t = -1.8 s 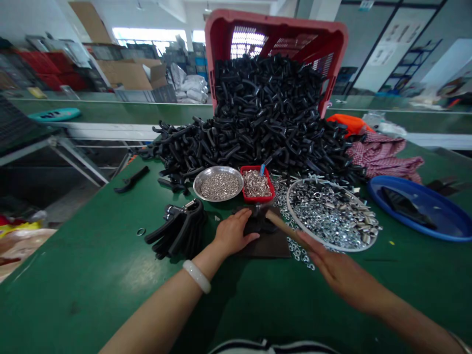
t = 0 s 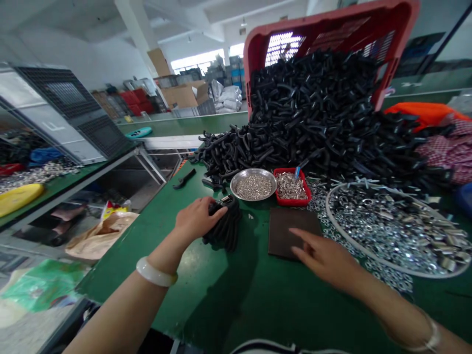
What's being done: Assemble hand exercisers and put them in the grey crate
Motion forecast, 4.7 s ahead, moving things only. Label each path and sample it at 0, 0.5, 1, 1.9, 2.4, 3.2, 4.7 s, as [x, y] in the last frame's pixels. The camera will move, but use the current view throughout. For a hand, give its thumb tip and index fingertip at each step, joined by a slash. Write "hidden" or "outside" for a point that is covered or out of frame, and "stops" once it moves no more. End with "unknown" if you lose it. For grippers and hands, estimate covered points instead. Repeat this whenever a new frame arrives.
stack of black hand exercisers: [223, 222] [219, 220] [220, 224] [220, 229] outside hidden hidden
left hand: [227, 208]/[215, 204] [209, 198]/[217, 218] [221, 249]/[193, 207] [225, 256]/[224, 234] outside unknown
right hand: [296, 246]/[289, 229] [229, 205]/[227, 211] [218, 241]/[225, 198] [217, 246]/[220, 237] outside outside outside

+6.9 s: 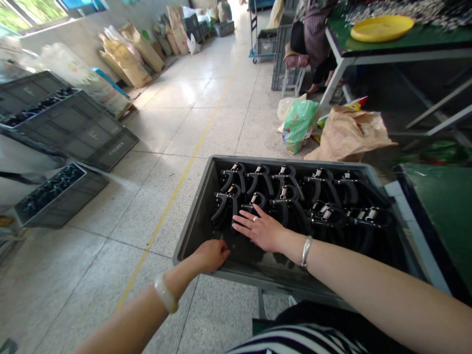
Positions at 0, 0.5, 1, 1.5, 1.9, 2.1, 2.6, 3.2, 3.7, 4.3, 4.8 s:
left hand: [229, 254]/[226, 254] [237, 236]/[237, 237] [238, 233]/[240, 234] [242, 202]/[232, 190] [268, 203]/[256, 186] [302, 212]/[292, 189] [302, 212]/[295, 188] outside unknown
right hand: [250, 238]/[234, 228] [295, 253]/[279, 230] [346, 291]/[330, 266] [390, 328]/[365, 293] outside/[396, 321] outside/[407, 331] outside/[425, 346] unknown

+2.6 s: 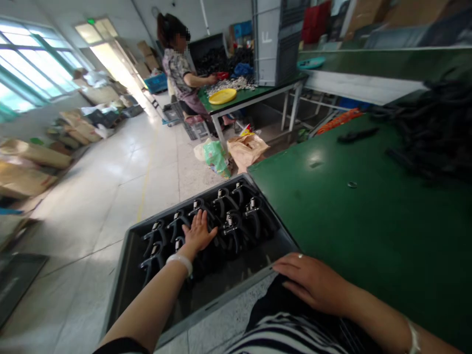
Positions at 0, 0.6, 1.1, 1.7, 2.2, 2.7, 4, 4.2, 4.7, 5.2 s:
left hand: [216, 229]/[205, 213] [379, 201]/[380, 178] [461, 190]/[456, 174] outside unknown
right hand: [289, 284]/[273, 272] outside unknown

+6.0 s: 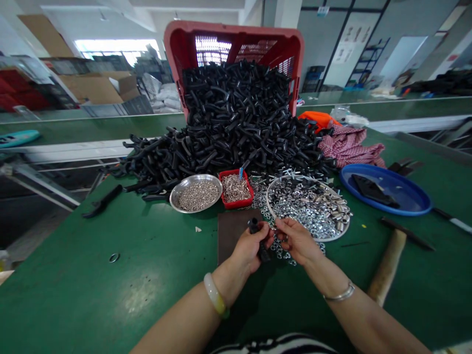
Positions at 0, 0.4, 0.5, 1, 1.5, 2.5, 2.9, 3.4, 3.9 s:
black plastic exerciser handle: [259, 240] [264, 245] [265, 247] [260, 249] [247, 233] [249, 233] [248, 237] [250, 234] [251, 234]
small metal spring: [277, 223] [281, 215] [279, 213] [268, 224] [244, 214] [251, 214] stops
left hand: [268, 225]/[265, 224] [272, 232]/[270, 233] [274, 236]/[271, 236] [275, 241]/[269, 241] [247, 214]/[253, 216] [249, 211]/[256, 220] [252, 213]/[255, 220] [256, 214]/[256, 220] [258, 215]/[258, 221]
right hand: [276, 220]/[280, 224] [272, 217]/[280, 215] [269, 216]/[277, 213] [262, 217]/[271, 219] [274, 198]/[270, 193] [255, 219]/[250, 210] [250, 223]/[258, 220] [289, 187]/[288, 187] [306, 188]/[301, 187]

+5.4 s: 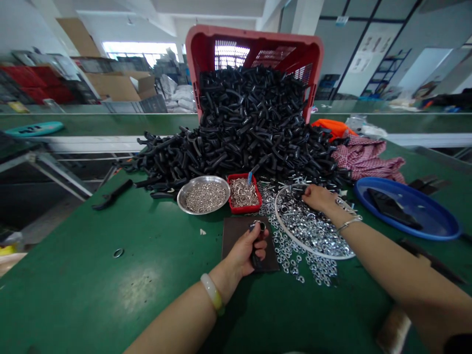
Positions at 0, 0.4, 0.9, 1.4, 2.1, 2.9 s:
black plastic exerciser handle: [256, 245] [252, 246] [246, 251] [242, 249] [244, 240] [246, 244]
small metal spring: [255, 225] [252, 223] [248, 222] [241, 226] [239, 224] [243, 226]
black adjustment knob with screw: hidden [304, 193] [263, 232] [245, 249] [257, 238] hidden
left hand: [258, 223]/[263, 229] [252, 221]/[259, 230] [243, 226]/[256, 238] [237, 254]/[250, 254] [251, 231]/[248, 236] [249, 227]/[246, 237]
right hand: [305, 196]/[306, 197] [306, 196]/[310, 196] [263, 241]/[259, 229] [253, 271]/[245, 258] [259, 226]/[263, 258] [255, 231]/[256, 244]

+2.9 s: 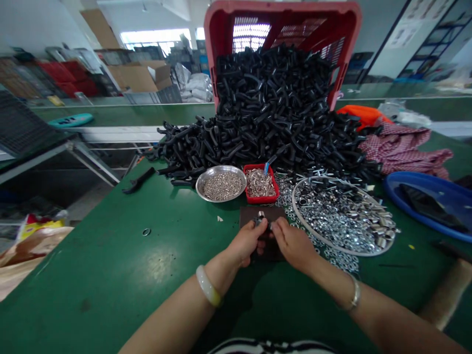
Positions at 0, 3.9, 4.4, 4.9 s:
wooden-handled hammer: [450, 293] [414, 246] [331, 221] hidden
small metal spring: [261, 215] [281, 230] [279, 229] [275, 224]
left hand: [268, 217]/[264, 226] [273, 247]/[267, 213] [274, 245]/[263, 219] [273, 240]/[261, 215]
right hand: [275, 221]/[273, 234] [384, 279]/[395, 245] [341, 262]/[336, 235] unknown

